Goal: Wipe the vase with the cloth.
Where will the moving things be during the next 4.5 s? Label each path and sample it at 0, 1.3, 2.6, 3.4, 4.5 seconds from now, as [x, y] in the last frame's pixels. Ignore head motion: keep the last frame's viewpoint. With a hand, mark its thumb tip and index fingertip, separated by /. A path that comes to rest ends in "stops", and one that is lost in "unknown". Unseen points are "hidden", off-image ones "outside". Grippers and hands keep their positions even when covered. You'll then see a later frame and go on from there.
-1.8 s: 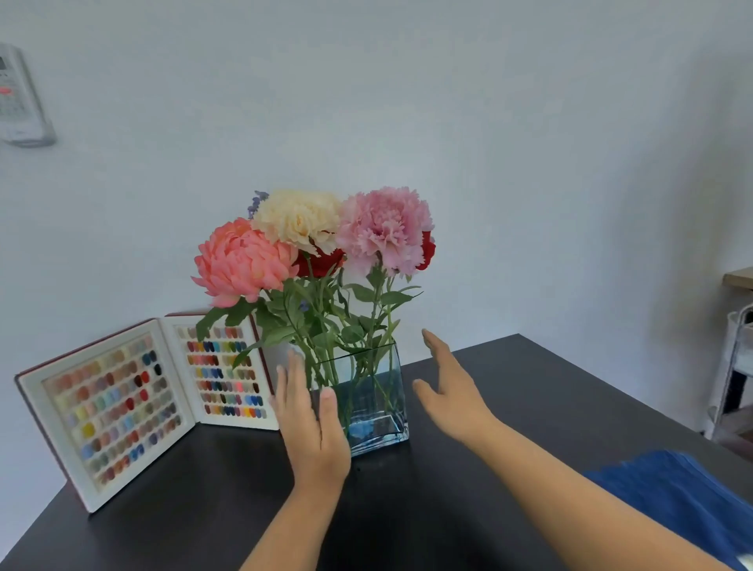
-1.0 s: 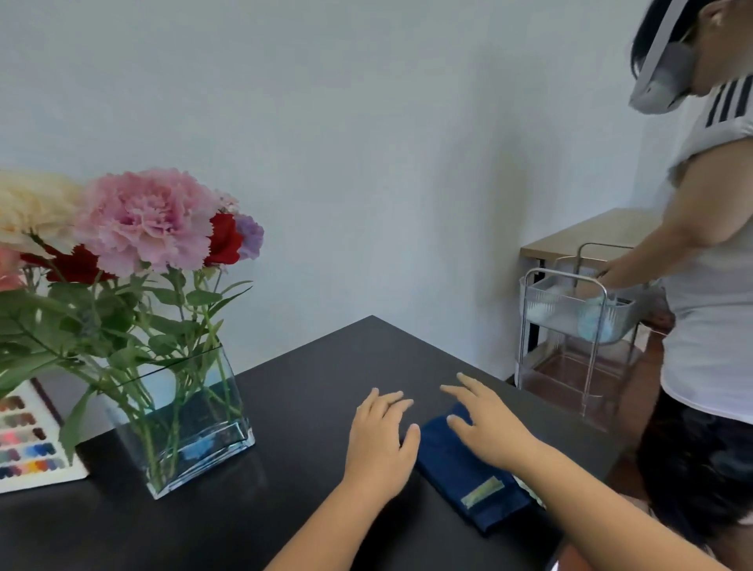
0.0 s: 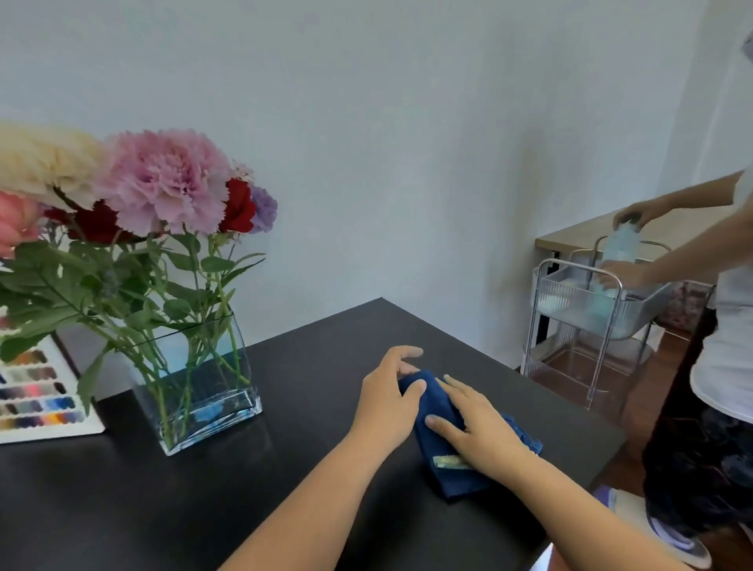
dark blue cloth: [459, 436] [135, 360] [160, 376] [175, 373] [183, 347]
left hand: [418, 380]/[423, 352] [130, 369]/[121, 351] [137, 365]/[145, 348] [134, 352]/[137, 332] [141, 355]/[139, 335]
right hand: [427, 416]/[430, 379] [185, 359]/[209, 324] [233, 396]/[181, 371] [235, 379]/[217, 373] [250, 338]/[239, 332]

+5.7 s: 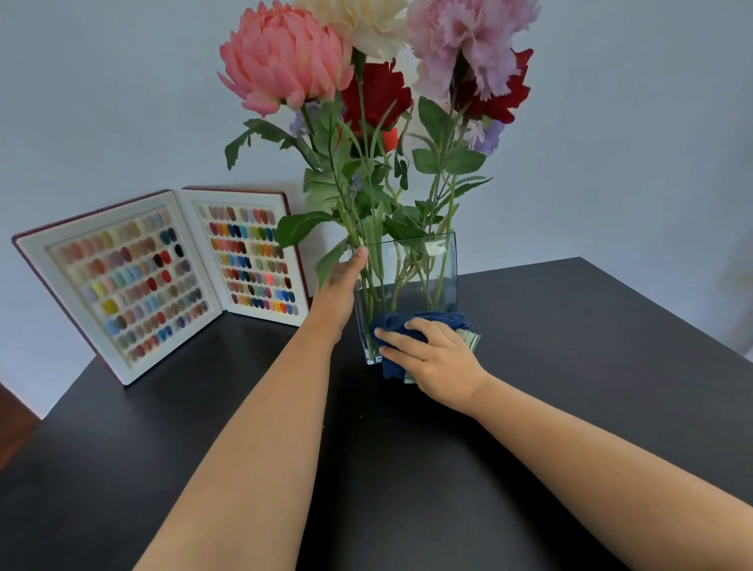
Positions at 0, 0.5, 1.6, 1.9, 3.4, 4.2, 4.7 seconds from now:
dark blue cloth: [419, 341] [429, 363] [432, 344] [450, 342] [453, 353] [504, 370] [495, 372]
right hand: [411, 359]/[385, 346] [440, 365]/[422, 364] [412, 374]/[385, 358] [430, 371]/[408, 355] [441, 348]/[418, 335] [457, 357]/[456, 356] [438, 349]/[442, 353]

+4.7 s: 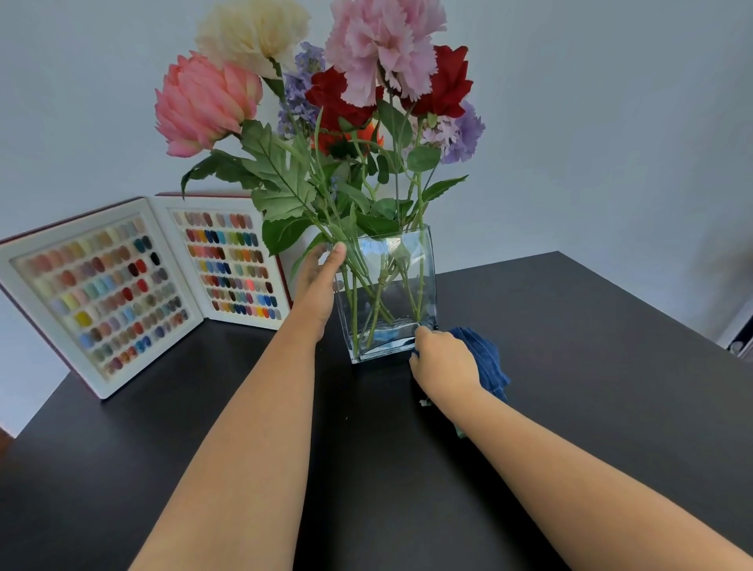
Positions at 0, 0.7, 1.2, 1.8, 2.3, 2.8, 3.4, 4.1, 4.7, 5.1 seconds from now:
dark blue cloth: [476, 367] [454, 370] [447, 372] [404, 382] [421, 277] [409, 334] [415, 295] [446, 276] [455, 333] [402, 316]
right hand: [420, 347]/[424, 350] [392, 355]/[399, 358] [380, 359]/[387, 359] [373, 373]/[387, 369] [419, 254]/[427, 240] [400, 372]/[372, 352] [398, 286]/[387, 264] [446, 252]/[436, 232] [445, 304]/[431, 287] [386, 307]/[376, 284]

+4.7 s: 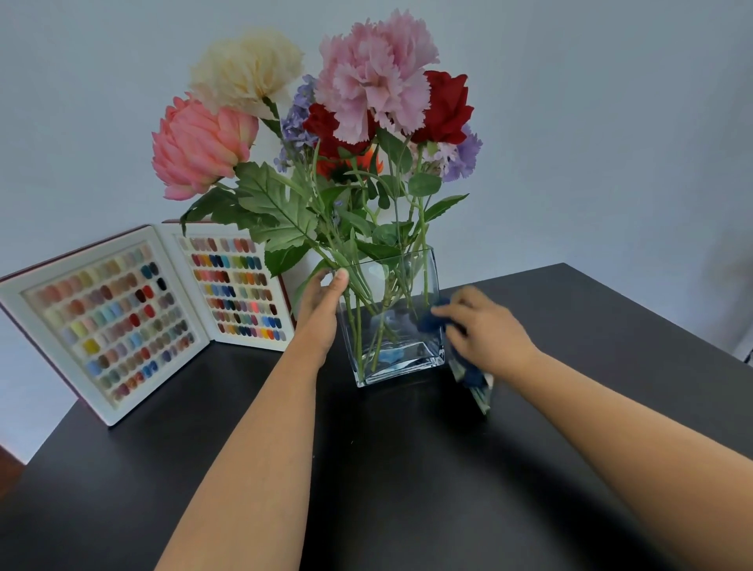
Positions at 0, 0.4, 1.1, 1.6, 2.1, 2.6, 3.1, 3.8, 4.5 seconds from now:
dark blue cloth: [459, 351] [405, 335] [395, 337] [386, 357] [422, 376] [430, 348] [444, 340] [448, 353] [449, 332]
right hand: [448, 322]/[434, 305] [389, 326]/[379, 304] [391, 281]/[387, 261] [375, 337]/[358, 313] [420, 337]/[403, 321] [414, 333]/[399, 311] [444, 303]/[433, 283] [431, 372]/[413, 360] [449, 270]/[439, 258]

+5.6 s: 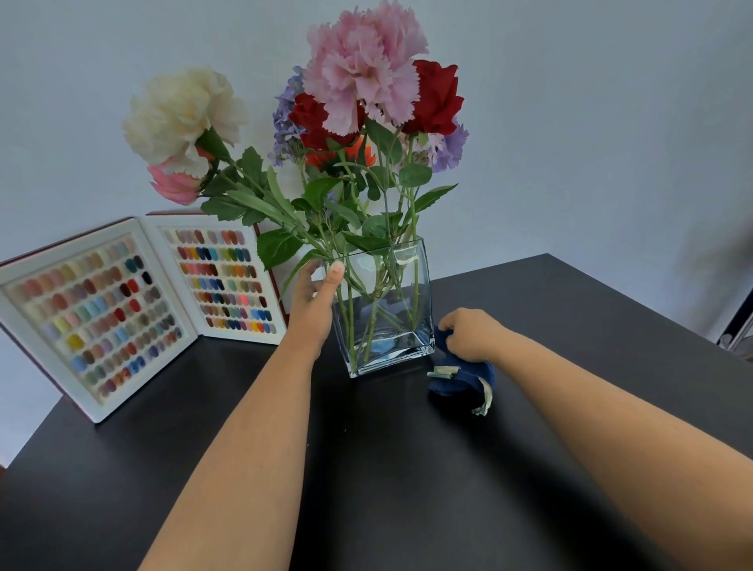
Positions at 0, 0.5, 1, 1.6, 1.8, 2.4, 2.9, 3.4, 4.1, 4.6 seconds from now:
dark blue cloth: [461, 371] [459, 363] [462, 361] [470, 366] [469, 360] [462, 323] [452, 310] [447, 329] [452, 384] [451, 395]
glass vase with flowers: [382, 308] [383, 308] [386, 308] [384, 308] [383, 307] [382, 310] [380, 312] [385, 323] [385, 316] [385, 316]
left hand: [337, 264]/[325, 257] [338, 265]/[325, 259] [339, 264]/[324, 257] [338, 263]/[324, 257] [338, 263]/[324, 256] [337, 266]/[323, 258] [336, 271]/[321, 262] [345, 282]/[324, 269] [409, 353]/[432, 347] [423, 343]/[430, 338]
right hand: [463, 339]/[461, 344] [445, 331]/[438, 333] [442, 329]/[452, 335] [449, 330]/[439, 334] [450, 317]/[439, 325] [446, 275]/[437, 282] [441, 261]/[429, 258] [460, 274]/[448, 262] [475, 317]/[459, 302] [503, 349]/[466, 349]

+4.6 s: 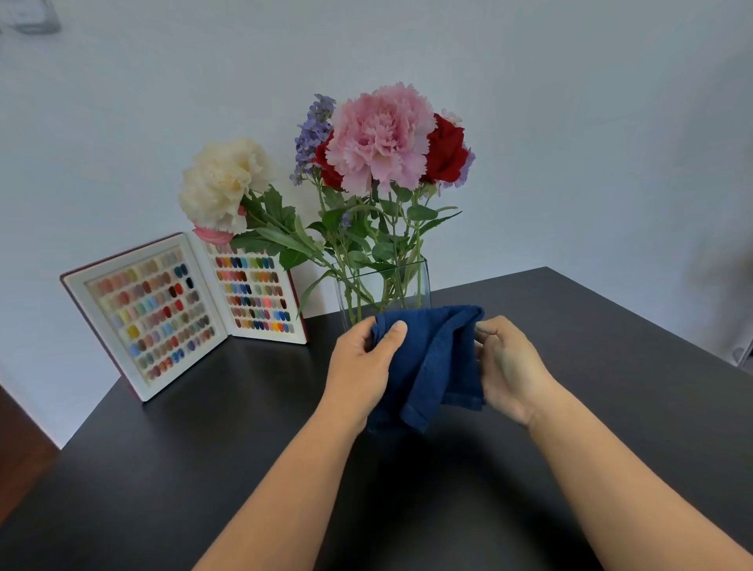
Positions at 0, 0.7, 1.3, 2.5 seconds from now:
dark blue cloth: [426, 365] [497, 356] [592, 325] [685, 451]
left hand: [402, 322]/[407, 317] [460, 292]/[472, 294] [554, 299]/[546, 317] [695, 468]/[642, 400]
right hand: [469, 330]/[443, 333] [559, 317]/[532, 324] [642, 281]/[629, 290] [675, 422]/[663, 381]

